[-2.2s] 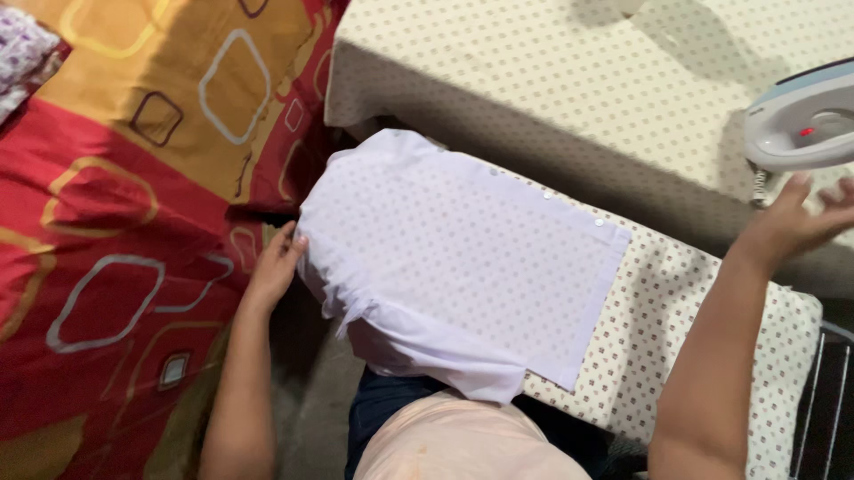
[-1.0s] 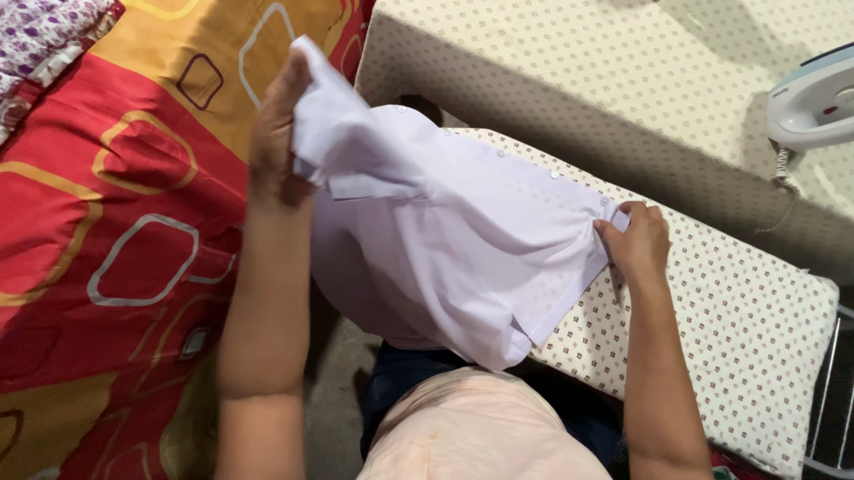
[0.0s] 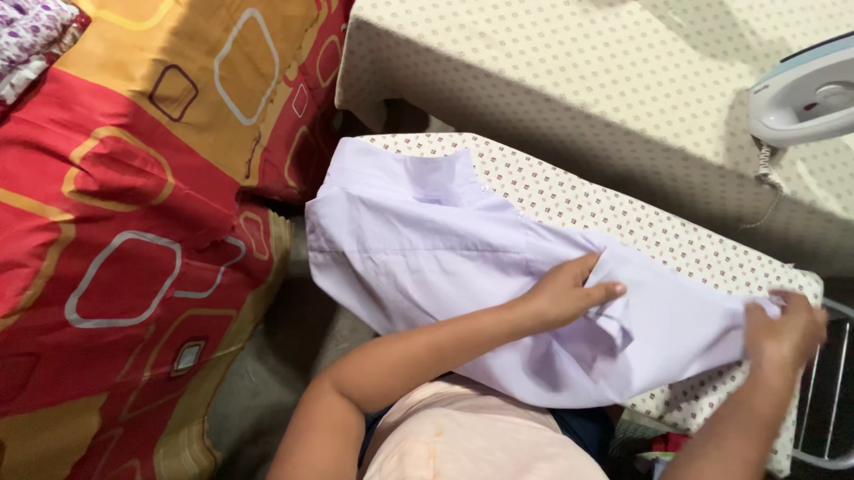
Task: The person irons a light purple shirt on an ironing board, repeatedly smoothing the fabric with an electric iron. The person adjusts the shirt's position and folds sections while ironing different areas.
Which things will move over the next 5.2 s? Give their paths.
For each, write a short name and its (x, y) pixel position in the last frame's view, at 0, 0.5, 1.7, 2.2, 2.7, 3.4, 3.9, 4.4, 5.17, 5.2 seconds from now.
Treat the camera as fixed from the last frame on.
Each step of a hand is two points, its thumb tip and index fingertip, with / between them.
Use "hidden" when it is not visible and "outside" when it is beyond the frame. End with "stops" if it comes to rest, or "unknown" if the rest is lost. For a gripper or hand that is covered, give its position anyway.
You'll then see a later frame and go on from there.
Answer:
light purple shirt: (500, 280) (469, 277) (459, 266) (177, 227) (237, 182) (422, 236) (427, 220) (438, 220) (423, 230) (422, 230)
left hand: (624, 290)/(615, 280) (596, 357)/(584, 344) (290, 156)/(296, 153) outside/(2, 52) outside (482, 145)/(491, 139) (567, 213)/(580, 206) (345, 221)/(327, 208) (319, 328)/(330, 287) (321, 335)/(332, 294)
right hand: (750, 303)/(772, 291) (501, 194)/(490, 204) (476, 203)/(464, 186) (142, 315)/(126, 290) (286, 240)/(277, 251) (447, 293)/(430, 309) (482, 348)/(465, 369) (523, 335)/(499, 305) (524, 327)/(494, 314) (524, 327)/(495, 315)

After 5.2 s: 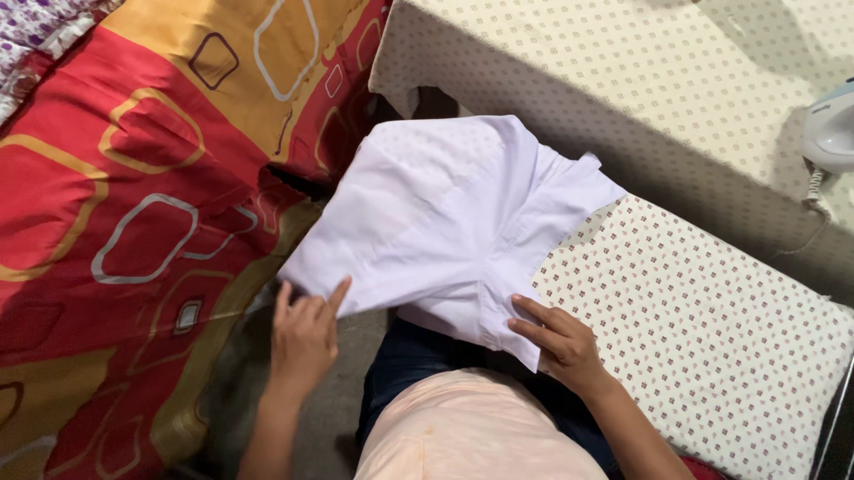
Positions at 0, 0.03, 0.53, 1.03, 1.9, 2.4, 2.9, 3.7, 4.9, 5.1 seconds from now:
light purple shirt: (447, 227) (446, 227) (461, 228) (464, 230) (470, 233) (481, 237) (473, 233) (450, 239) (433, 247) (430, 238)
white and blue electric iron: (831, 131) (831, 131) (831, 131) (831, 131) (831, 131) outside (773, 125) (474, 236) (412, 221) (411, 224)
left hand: (333, 316)/(348, 277) (334, 324)/(350, 284) (397, 306)/(385, 298) (522, 358)/(537, 333) (554, 356)/(562, 332) (389, 249)/(380, 241) (413, 318)/(394, 289) (391, 304)/(384, 286) (381, 262)/(376, 273) (378, 266)/(376, 277)
right hand: (542, 336)/(513, 321) (542, 336)/(514, 322) (579, 295)/(569, 276) (589, 192)/(607, 186) (634, 186)/(645, 186) outside (763, 128)/(801, 105) (499, 253)/(533, 239) (460, 235)/(485, 213) (478, 255)/(505, 232)

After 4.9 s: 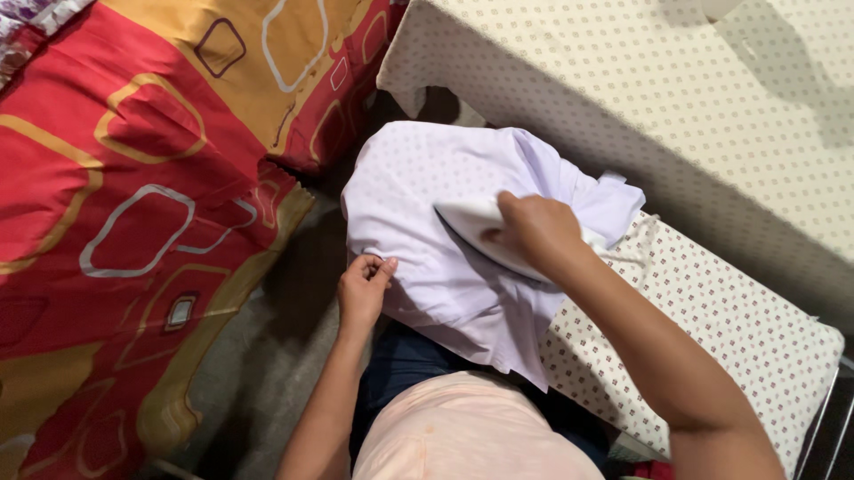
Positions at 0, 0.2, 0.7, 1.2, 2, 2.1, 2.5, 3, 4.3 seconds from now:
light purple shirt: (447, 247) (444, 237) (452, 260) (463, 228) (462, 219) (459, 213) (457, 216) (463, 198) (455, 259)
white and blue electric iron: (494, 233) (510, 245) (463, 217) (502, 252) (482, 247) (471, 250) (509, 240) (456, 234) (484, 236)
right hand: (482, 237)/(509, 216) (501, 259)/(528, 236) (452, 229)/(477, 205) (503, 280)/(516, 253) (479, 282)/(486, 255) (467, 288)/(474, 261) (502, 259)/(522, 235) (442, 253)/(466, 231) (473, 247)/(500, 225)

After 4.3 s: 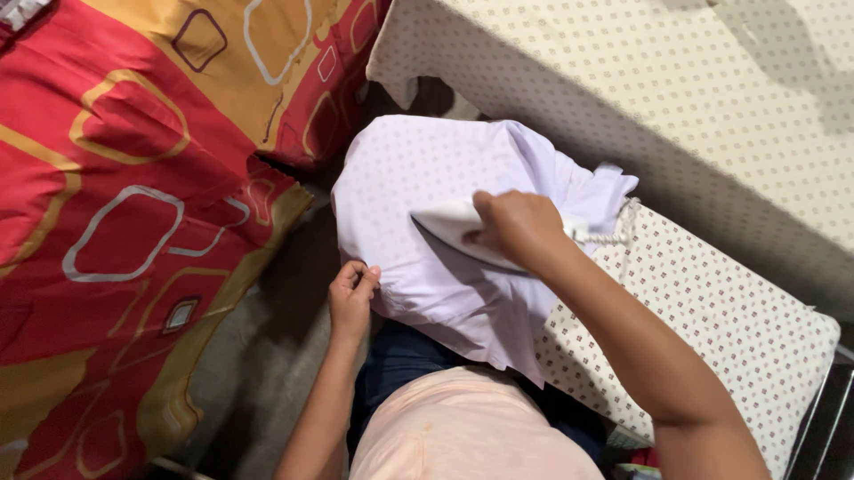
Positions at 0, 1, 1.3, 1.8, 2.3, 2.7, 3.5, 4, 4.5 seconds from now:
light purple shirt: (447, 253) (453, 236) (457, 241) (448, 232) (451, 252) (451, 227) (445, 248) (449, 243) (466, 209)
white and blue electric iron: (474, 229) (505, 172) (526, 211) (527, 247) (478, 214) (521, 253) (493, 239) (508, 233) (476, 251)
left hand: (376, 269)/(374, 281) (378, 268)/(374, 280) (378, 270)/(374, 282) (379, 270)/(375, 284) (378, 271)/(374, 284) (376, 272)/(373, 284) (392, 280)/(383, 285) (402, 291)/(397, 290) (401, 298)/(395, 306)
right hand: (463, 241)/(490, 218) (492, 163)/(524, 147) (516, 204)/(550, 195) (510, 256)/(539, 236) (466, 220)/(493, 199) (510, 269)/(535, 247) (481, 251)/(504, 233) (500, 244)/(524, 220) (461, 263)/(485, 244)

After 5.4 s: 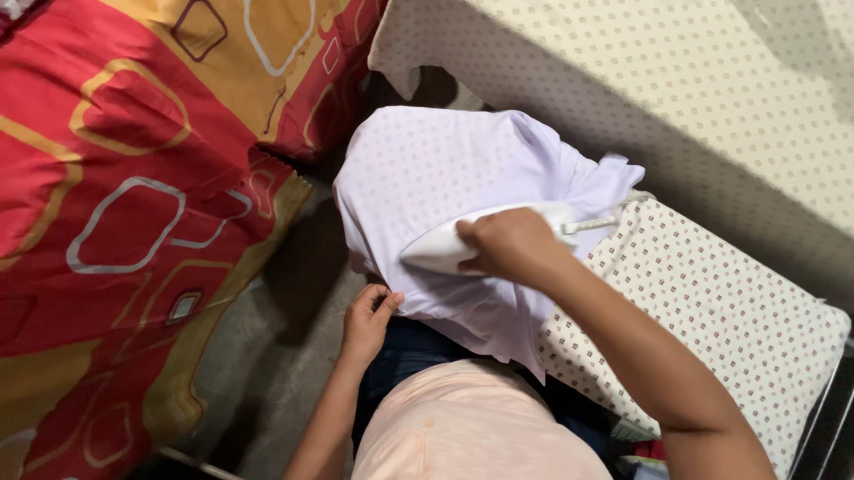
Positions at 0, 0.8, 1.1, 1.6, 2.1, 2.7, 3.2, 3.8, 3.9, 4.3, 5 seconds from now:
light purple shirt: (460, 200) (464, 193) (458, 253) (461, 233) (445, 235) (458, 234) (463, 269) (461, 237) (459, 237) (493, 216) (503, 227)
white and blue electric iron: (470, 240) (450, 244) (490, 231) (523, 213) (497, 239) (522, 208) (435, 215) (504, 209) (512, 231) (575, 286) (585, 313)
left hand: (401, 295)/(392, 300) (405, 295)/(399, 291) (395, 298)/(392, 301) (409, 279)/(399, 286) (405, 284)/(395, 293) (400, 278)/(388, 288) (417, 267)/(412, 273) (443, 246)/(444, 233) (447, 241)/(445, 230) (487, 245)/(495, 228) (493, 248)/(502, 234)
right hand: (461, 269)/(474, 241) (442, 278)/(452, 252) (481, 249)/(502, 226) (515, 217)/(545, 197) (486, 244)/(512, 235) (511, 207)/(539, 189) (419, 226)/(448, 205) (491, 209)/(521, 190) (504, 238)/(532, 217) (565, 295)/(597, 283) (575, 327)/(594, 303)

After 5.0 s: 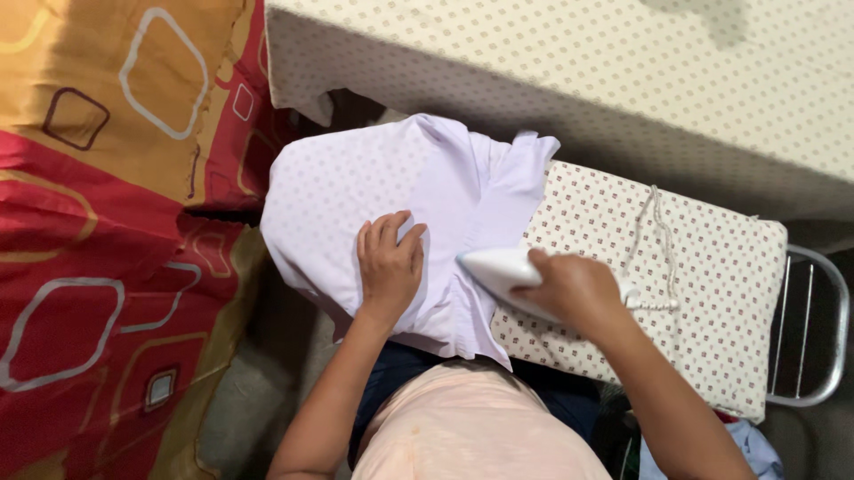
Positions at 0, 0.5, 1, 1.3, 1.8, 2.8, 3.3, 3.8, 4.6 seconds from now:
light purple shirt: (420, 220) (399, 227) (412, 227) (409, 228) (393, 210) (224, 113) (238, 57) (294, 45) (326, 167)
white and blue electric iron: (518, 280) (716, 180) (824, 23) (792, 36) (743, 31) stops
left hand: (418, 243)/(422, 228) (474, 278)/(477, 262) (504, 287)/(519, 253) (495, 258)/(504, 230) (483, 211)/(483, 198) outside unknown
right hand: (515, 296)/(530, 267) (718, 170)/(738, 163) outside (820, 44)/outside (603, 153)/(653, 104) (429, 38)/(410, 27) outside outside (475, 147)/(472, 143)

